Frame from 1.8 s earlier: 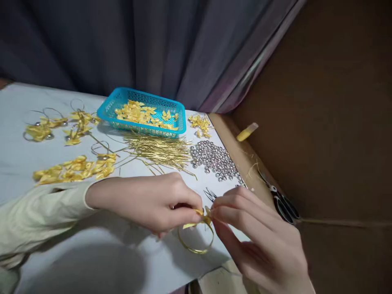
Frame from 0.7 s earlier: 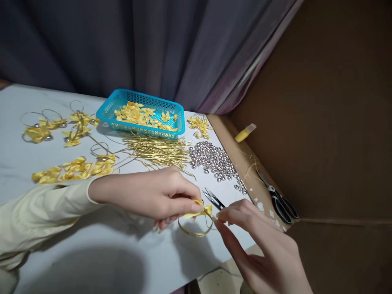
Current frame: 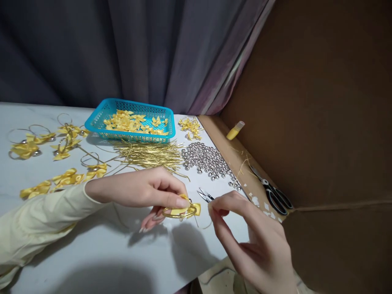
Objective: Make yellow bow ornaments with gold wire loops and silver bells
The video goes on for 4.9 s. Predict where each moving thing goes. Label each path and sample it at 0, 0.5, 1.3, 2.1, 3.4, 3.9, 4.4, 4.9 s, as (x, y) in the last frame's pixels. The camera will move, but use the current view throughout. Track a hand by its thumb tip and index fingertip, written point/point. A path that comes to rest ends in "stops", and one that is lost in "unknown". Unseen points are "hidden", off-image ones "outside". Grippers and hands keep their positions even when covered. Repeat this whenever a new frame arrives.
left hand: (190, 208)/(170, 215) (192, 210)/(172, 223) (189, 209)/(173, 223) (184, 209)/(172, 221) (181, 208)/(171, 218) (179, 211)/(169, 222) (177, 211)/(164, 224) (176, 210)/(165, 221)
right hand: (219, 215)/(213, 215) (215, 208)/(206, 195) (217, 212)/(199, 200) (200, 215)/(191, 215) (199, 212)/(191, 215) (191, 208)/(180, 209) (192, 209)/(185, 218) (197, 212)/(187, 220)

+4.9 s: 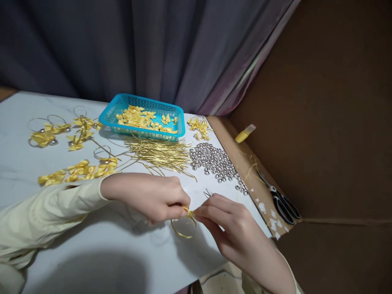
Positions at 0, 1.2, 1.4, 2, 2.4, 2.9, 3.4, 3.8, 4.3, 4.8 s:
yellow bow with gold loop and silver bell: (188, 215) (188, 212) (189, 213) (190, 205) (165, 186) (151, 161) (142, 160) (147, 168) (152, 167) (151, 168)
left hand: (183, 212)/(171, 222) (184, 209)/(170, 216) (184, 210)/(171, 217) (192, 202)/(173, 208) (165, 178)/(162, 194) (150, 157)/(140, 178) (138, 158)/(116, 179) (150, 167)/(124, 184) (151, 169)/(129, 184) (152, 167)/(135, 183)
right hand: (204, 216)/(194, 223) (211, 203)/(202, 202) (213, 209)/(202, 207) (208, 191)/(199, 180) (179, 189)/(182, 194) (164, 166)/(162, 185) (228, 120)/(223, 126) (203, 109)/(204, 124) (168, 164)/(161, 168) (159, 166)/(154, 173)

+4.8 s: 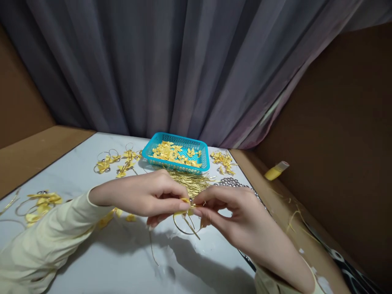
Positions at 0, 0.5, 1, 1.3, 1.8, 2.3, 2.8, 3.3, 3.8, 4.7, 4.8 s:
yellow bow with gold loop and silver bell: (189, 209) (191, 209) (194, 208) (197, 208) (203, 202) (201, 197) (182, 220) stops
left hand: (191, 209)/(174, 222) (196, 208)/(181, 222) (190, 216)/(183, 217) (193, 213)/(194, 210) (195, 201)/(198, 206) (199, 195)/(199, 200) (184, 220)/(180, 231) (184, 222)/(180, 232) (184, 222)/(181, 232) (183, 220)/(180, 227) (184, 220)/(181, 226)
right hand: (195, 208)/(192, 215) (205, 208)/(196, 216) (213, 210)/(201, 216) (217, 214)/(203, 220) (221, 208)/(217, 213) (215, 197)/(207, 203) (187, 223)/(186, 230) (186, 223)/(187, 229) (191, 224)/(185, 229) (185, 219)/(186, 227) (185, 220)/(187, 227)

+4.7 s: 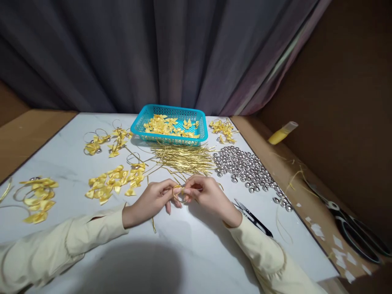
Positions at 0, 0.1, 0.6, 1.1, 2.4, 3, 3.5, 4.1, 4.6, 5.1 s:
yellow bow with gold loop and silver bell: (179, 192) (180, 192) (182, 193) (180, 198) (183, 200) (184, 200) (185, 206) (180, 182) (184, 188) (182, 184)
left hand: (181, 190)/(180, 196) (182, 190)/(180, 195) (184, 200)/(182, 193) (185, 192)/(181, 201) (189, 197)/(182, 208) (187, 198)/(179, 211) (187, 203)/(178, 217) (177, 181)/(177, 185) (180, 185)/(179, 195) (176, 182)/(177, 186)
right hand: (184, 189)/(186, 196) (184, 190)/(186, 195) (188, 191)/(188, 196) (190, 196)/(187, 200) (193, 198)/(191, 204) (195, 187)/(185, 187) (198, 172)/(196, 151) (189, 195)/(188, 198) (194, 184)/(192, 187) (183, 200)/(188, 206)

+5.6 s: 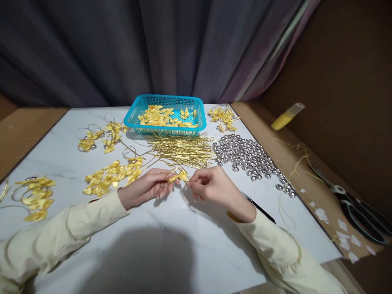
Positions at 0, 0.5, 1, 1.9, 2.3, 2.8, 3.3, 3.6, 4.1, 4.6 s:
yellow bow with gold loop and silver bell: (181, 176) (181, 178) (180, 179) (181, 179) (180, 179) (179, 181) (178, 181) (177, 180) (176, 187) (176, 184)
left hand: (175, 176)/(175, 179) (175, 176)/(177, 182) (176, 176)/(177, 184) (178, 177)/(176, 189) (178, 177)/(175, 188) (175, 178)/(177, 185) (174, 177)/(175, 187) (174, 176)/(171, 189) (175, 181)/(172, 196) (173, 179)/(170, 193)
right hand: (189, 186)/(192, 193) (195, 184)/(194, 193) (196, 185)/(196, 195) (196, 185)/(197, 194) (195, 185)/(197, 194) (193, 186)/(193, 193) (189, 185)/(192, 194) (185, 184)/(189, 191) (184, 185)/(183, 192) (186, 183)/(189, 192)

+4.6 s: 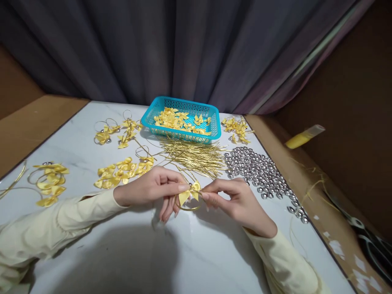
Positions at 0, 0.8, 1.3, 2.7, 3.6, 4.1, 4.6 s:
yellow bow with gold loop and silver bell: (190, 193) (187, 200) (184, 206) (185, 205) (186, 204) stops
left hand: (189, 187)/(185, 201) (192, 195)/(179, 211) (188, 202)/(175, 216) (187, 201)/(174, 216) (189, 200)/(180, 215) (191, 199)/(177, 211) (189, 200)/(179, 215)
right hand: (202, 193)/(203, 203) (196, 208)/(196, 200) (199, 206)/(189, 207) (196, 206)/(189, 205) (195, 200)/(190, 205) (198, 197)/(192, 203) (197, 199)/(193, 205)

